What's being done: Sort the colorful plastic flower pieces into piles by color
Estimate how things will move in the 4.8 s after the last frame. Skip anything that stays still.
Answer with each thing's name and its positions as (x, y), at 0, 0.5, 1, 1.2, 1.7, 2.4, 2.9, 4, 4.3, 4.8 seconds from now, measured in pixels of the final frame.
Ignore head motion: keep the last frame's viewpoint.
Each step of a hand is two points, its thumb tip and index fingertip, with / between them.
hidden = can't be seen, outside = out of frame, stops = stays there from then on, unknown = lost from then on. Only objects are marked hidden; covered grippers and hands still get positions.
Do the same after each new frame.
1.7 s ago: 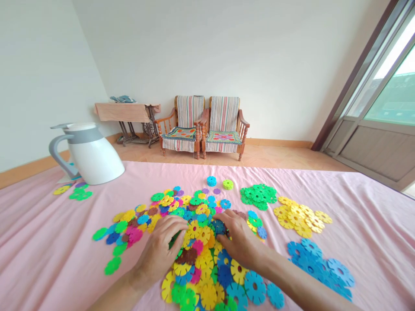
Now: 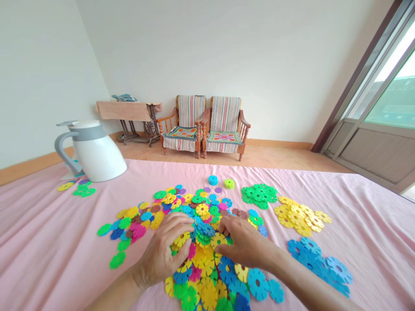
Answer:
yellow flower piece: (220, 242) (234, 227) (298, 213) hidden hidden hidden hidden hidden hidden hidden
green flower piece: hidden (253, 254) (253, 254) (253, 254) (252, 236) hidden hidden hidden hidden hidden
green flower piece: hidden hidden hidden hidden hidden hidden hidden (231, 230) (235, 218) (263, 187)
left hand: (188, 240)/(195, 234) (188, 237)/(197, 236) (190, 244)/(202, 237) (190, 244)/(201, 241) stops
right hand: (222, 246)/(225, 238) (235, 222)/(240, 227) (286, 205)/(285, 204) (264, 251)/(250, 236) (257, 232)/(252, 238) (235, 210)/(230, 210) (220, 237)/(210, 235) (232, 236)/(224, 223) (234, 219)/(230, 225) (261, 187)/(256, 186)

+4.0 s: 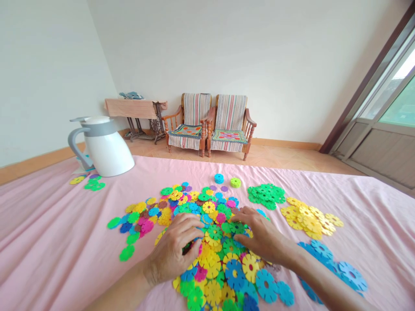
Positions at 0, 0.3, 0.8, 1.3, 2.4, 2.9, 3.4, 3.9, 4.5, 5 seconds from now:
green flower piece: (237, 229) (242, 217) (271, 186) hidden hidden hidden hidden hidden hidden hidden
green flower piece: hidden (215, 232) (215, 232) (215, 232) (215, 231) (238, 204) hidden hidden hidden hidden
yellow flower piece: (251, 267) (251, 267) (251, 267) (251, 267) (251, 267) (251, 267) (251, 267) (253, 265) (309, 211) hidden
left hand: (198, 238)/(206, 240) (198, 238)/(206, 240) (198, 238)/(206, 240) (195, 232)/(202, 234) (195, 230)/(201, 233) (195, 231)/(202, 233) (195, 230)/(201, 232) (194, 229)/(201, 231) stops
right hand: (239, 235)/(231, 222) (242, 218)/(237, 224) (268, 187)/(263, 186) (227, 218)/(224, 210) (228, 238)/(212, 232) (242, 205)/(237, 205) (267, 205)/(263, 206) (257, 276)/(249, 262) (306, 208)/(303, 205) (280, 259)/(272, 252)

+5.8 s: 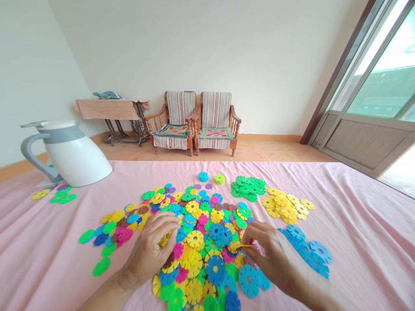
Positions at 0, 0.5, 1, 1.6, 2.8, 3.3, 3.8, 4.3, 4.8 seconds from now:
yellow flower piece: (245, 246) (292, 205) hidden hidden hidden hidden hidden hidden hidden
green flower piece: hidden (240, 222) (240, 222) (237, 217) (254, 183) hidden hidden hidden hidden
yellow flower piece: hidden hidden hidden hidden (241, 230) (241, 229) (283, 198) hidden hidden
left hand: (176, 230)/(181, 231) (176, 230)/(181, 230) (175, 230)/(181, 231) (176, 230)/(182, 231) (176, 230)/(182, 232) (176, 230)/(182, 231) (176, 230)/(182, 232) (175, 229)/(182, 225) (194, 211)/(196, 204)
right hand: (242, 246)/(248, 254) (293, 198)/(290, 201) (248, 219)/(244, 211) (241, 221)/(232, 210) (258, 185)/(255, 187) (245, 235)/(240, 232) (284, 199)/(280, 198) (266, 219)/(263, 223) (252, 271)/(246, 278)

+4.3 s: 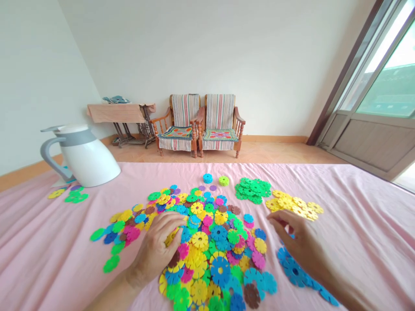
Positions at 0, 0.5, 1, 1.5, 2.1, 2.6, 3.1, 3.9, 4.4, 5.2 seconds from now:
yellow flower piece: (197, 207) (199, 206) (201, 201) (247, 254) (307, 208) hidden hidden hidden hidden hidden
green flower piece: hidden hidden hidden (190, 200) (189, 199) (219, 190) (244, 183) hidden hidden hidden
yellow flower piece: hidden hidden hidden hidden hidden hidden hidden (182, 200) (252, 209) hidden
left hand: (181, 229)/(187, 226) (199, 212)/(201, 205) (195, 204)/(198, 209) (238, 248)/(242, 254) (191, 201)/(193, 198) (218, 192)/(220, 190) (241, 185)/(242, 184) (184, 201)/(185, 207) (253, 208)/(255, 210) (207, 200)/(209, 200)
right hand: (271, 222)/(268, 226) (257, 275)/(251, 281) (257, 274)/(250, 277) (248, 252)/(249, 262) (308, 209)/(306, 206) (309, 210)/(306, 207) (309, 213)/(305, 210) (304, 215)/(301, 212) (314, 211)/(308, 208) (308, 215)/(303, 212)

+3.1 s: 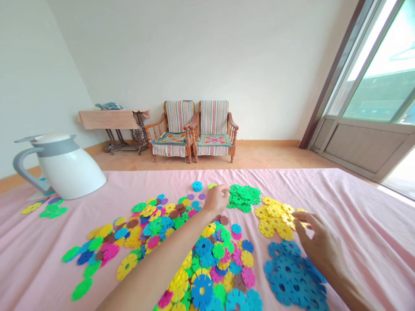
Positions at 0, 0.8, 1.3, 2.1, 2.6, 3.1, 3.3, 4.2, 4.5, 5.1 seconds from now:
yellow flower piece: hidden (168, 211) (240, 219) hidden hidden hidden hidden hidden hidden hidden
left hand: (230, 193)/(232, 192) (170, 213)/(171, 218) (241, 218)/(244, 220) (194, 211)/(196, 210) (175, 223)/(174, 216) (180, 223)/(179, 222) (183, 223)/(180, 219) (250, 206)/(252, 205) (247, 298)/(246, 249) (169, 245)/(176, 217)

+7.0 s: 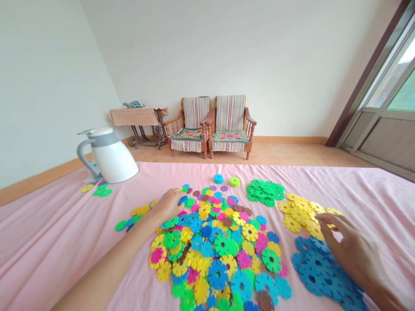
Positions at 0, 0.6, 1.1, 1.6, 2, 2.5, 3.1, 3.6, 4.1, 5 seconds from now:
blue flower piece: hidden (211, 220) (237, 250) (349, 265) (360, 282) stops
blue flower piece: hidden hidden hidden hidden hidden (213, 232) (322, 256) hidden hidden hidden
green flower piece: (272, 260) (272, 260) (272, 260) (272, 260) (272, 260) (272, 260) (272, 260) (262, 253) (242, 225) hidden
left hand: (183, 203)/(188, 201) (221, 218)/(212, 228) (239, 259)/(240, 235) outside/(246, 293) (207, 250)/(213, 247) (201, 236)/(207, 229) (201, 235)/(208, 230) (201, 236)/(207, 230) (195, 232)/(202, 225) (220, 290)/(224, 250)
right hand: (323, 225)/(317, 220) (310, 223)/(304, 221) (248, 249)/(244, 249) (329, 249)/(319, 243) (253, 241)/(245, 235) (230, 226)/(222, 227) (324, 249)/(314, 244) (253, 247)/(246, 231) (238, 228)/(227, 222) (272, 224)/(263, 219)

